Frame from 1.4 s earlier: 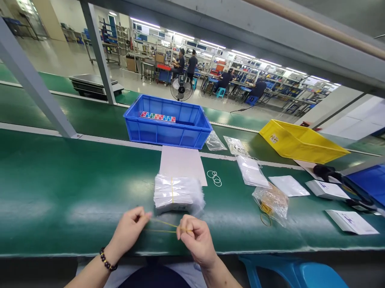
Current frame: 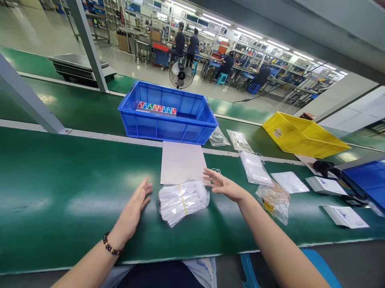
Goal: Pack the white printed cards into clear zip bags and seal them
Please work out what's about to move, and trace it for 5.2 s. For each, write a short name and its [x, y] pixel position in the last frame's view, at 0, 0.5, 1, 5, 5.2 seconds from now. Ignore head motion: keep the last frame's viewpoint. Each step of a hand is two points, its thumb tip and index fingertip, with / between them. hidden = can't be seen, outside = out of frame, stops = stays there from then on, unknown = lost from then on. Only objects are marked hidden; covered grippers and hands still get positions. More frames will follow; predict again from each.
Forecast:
banded bundle of bagged cards: [183, 202] [173, 203] [168, 203] hidden hidden
left hand: [145, 185]/[149, 178] [147, 192]/[150, 179] [169, 192]/[167, 176] unknown
right hand: [207, 188]/[200, 171] [186, 221]/[177, 178] [175, 192]/[181, 184] unknown

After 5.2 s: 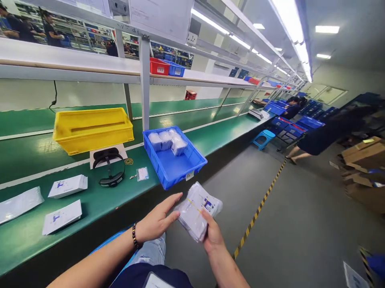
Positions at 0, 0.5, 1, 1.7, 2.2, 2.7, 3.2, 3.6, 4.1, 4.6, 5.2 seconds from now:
banded bundle of bagged cards: [197, 210] [181, 141] [175, 160] [176, 157] stops
banded bundle of bagged cards: [179, 146] [179, 146] [179, 146] [177, 149] [178, 152] [168, 162] [164, 162] [164, 162] [164, 162] [164, 162] [168, 155]
banded bundle of bagged cards: [174, 136] [174, 136] [174, 136] [174, 136] [174, 136] [174, 136] [173, 138] [178, 142] [181, 150] [184, 160] [183, 163]
right hand: [201, 210]/[197, 206] [179, 158]/[178, 159] [178, 148]/[183, 145] [180, 153]/[179, 144] [177, 150]/[179, 146] [173, 150]/[173, 153] [174, 142]/[171, 133] [176, 143]/[176, 138] [176, 144]/[176, 142] [183, 152]/[184, 153] [188, 163]/[178, 156]

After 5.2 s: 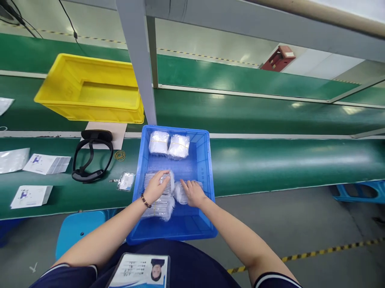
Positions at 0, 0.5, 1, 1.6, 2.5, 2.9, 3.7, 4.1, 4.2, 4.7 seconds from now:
banded bundle of bagged cards: [183, 193] [186, 198] [188, 204] [189, 211] stops
banded bundle of bagged cards: [179, 146] [179, 146] [179, 146] [179, 146] [186, 149] [188, 148] [192, 186] [188, 189] stops
banded bundle of bagged cards: [159, 142] [159, 142] [159, 142] [159, 142] [159, 142] [159, 142] [159, 142] [162, 141] [164, 140] [184, 149]

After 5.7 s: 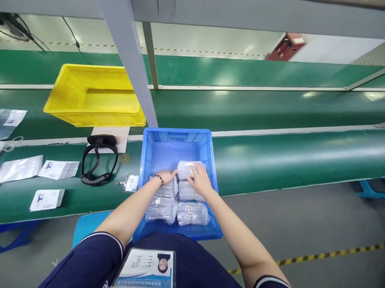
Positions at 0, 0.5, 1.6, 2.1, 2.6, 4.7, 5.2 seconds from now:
banded bundle of bagged cards: [189, 170] [190, 176] [184, 191] [184, 191] [184, 191] hidden hidden
shallow blue plastic bin: [178, 182] [178, 182] [183, 186] [191, 180] [197, 178] [172, 172] [172, 172]
left hand: [178, 171]/[172, 178] [163, 179]/[165, 172] [153, 215]/[152, 203] [171, 212]/[172, 200] [170, 201]/[170, 191] unknown
right hand: [187, 175]/[189, 165] [175, 162]/[181, 166] unknown

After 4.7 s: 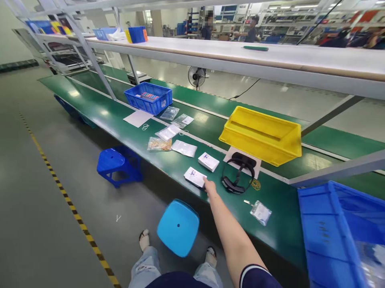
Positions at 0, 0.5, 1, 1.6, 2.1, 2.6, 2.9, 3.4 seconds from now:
stack of white printed cards: hidden hidden [155, 156] [140, 140] [139, 137] [139, 134] [145, 133] [135, 132]
small batch of white printed cards: hidden hidden hidden [204, 156] [207, 158] [205, 151] [162, 127] [136, 123]

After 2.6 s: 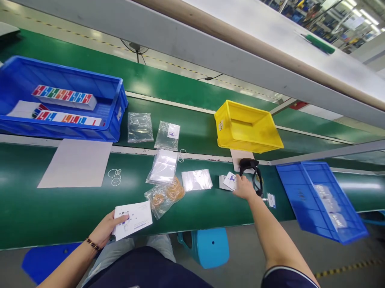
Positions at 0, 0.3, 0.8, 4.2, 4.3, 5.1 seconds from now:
stack of white printed cards: [133, 219] [140, 208] [115, 224] [71, 176] stops
small batch of white printed cards: [231, 181] [180, 191] [118, 213] hidden hidden hidden
left hand: [132, 214]/[130, 210] [138, 204]/[139, 200] [115, 207]/[121, 202] unknown
right hand: [236, 191]/[237, 176] [187, 205]/[181, 179] [115, 225]/[116, 203] [198, 178]/[202, 176] [199, 176]/[202, 174] [207, 177]/[210, 177]

